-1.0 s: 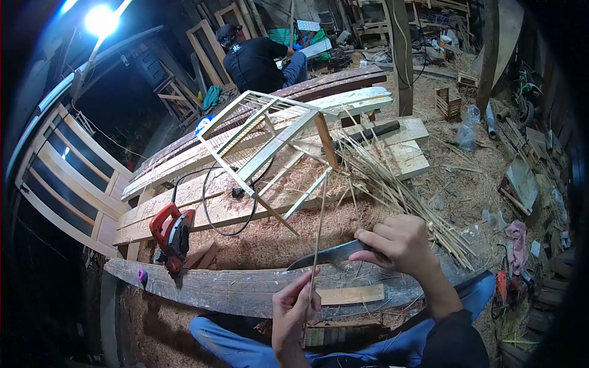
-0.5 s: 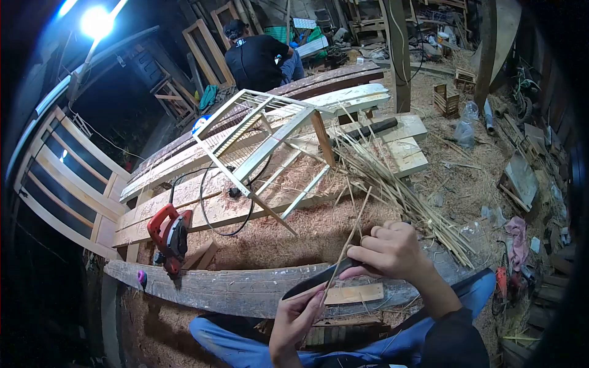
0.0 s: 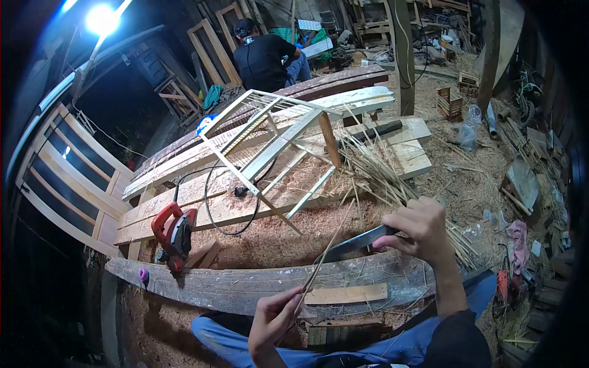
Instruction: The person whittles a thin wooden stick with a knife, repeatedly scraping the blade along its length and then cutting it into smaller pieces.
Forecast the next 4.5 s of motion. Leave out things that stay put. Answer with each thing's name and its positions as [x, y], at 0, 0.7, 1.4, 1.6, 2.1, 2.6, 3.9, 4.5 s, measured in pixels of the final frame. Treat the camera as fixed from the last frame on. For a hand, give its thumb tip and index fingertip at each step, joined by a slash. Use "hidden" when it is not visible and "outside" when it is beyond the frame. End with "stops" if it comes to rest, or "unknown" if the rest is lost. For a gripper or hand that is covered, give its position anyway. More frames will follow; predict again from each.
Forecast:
knife with dark handle: [363, 240] [350, 240] [342, 261] [349, 255] [344, 242] [334, 263] [329, 247] [319, 275]
thin wooden stick: [316, 271] [309, 271] [324, 284] [306, 290] [308, 288] [332, 291] [322, 280] [320, 290]
left hand: [298, 297]/[305, 286] [311, 268]/[317, 254] [324, 286]/[332, 275] [306, 291]/[314, 279] [308, 267]/[313, 251] [334, 279]/[340, 273] [322, 268]/[333, 261] [320, 285]/[327, 283]
right hand: [374, 245]/[391, 221] [361, 249]/[376, 228] [358, 263]/[370, 240] [363, 255]/[377, 234] [356, 250]/[372, 230] [348, 265]/[363, 244] [343, 258]/[356, 240] [337, 278]/[344, 258]

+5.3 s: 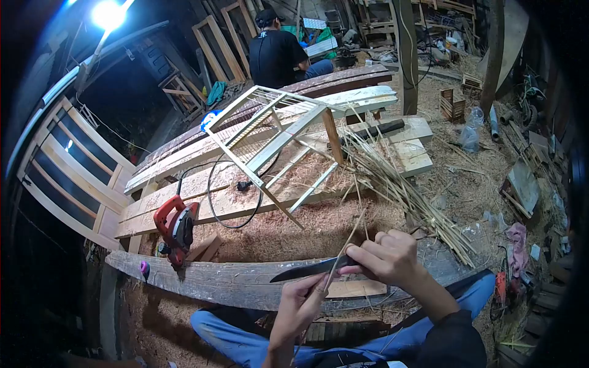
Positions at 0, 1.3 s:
knife with dark handle: [324, 266] [335, 237]
thin wooden stick: [329, 279] [345, 260]
left hand: [327, 279]/[333, 270] [340, 270]/[348, 265]
right hand: [343, 266]/[353, 247] [345, 248]/[352, 242]

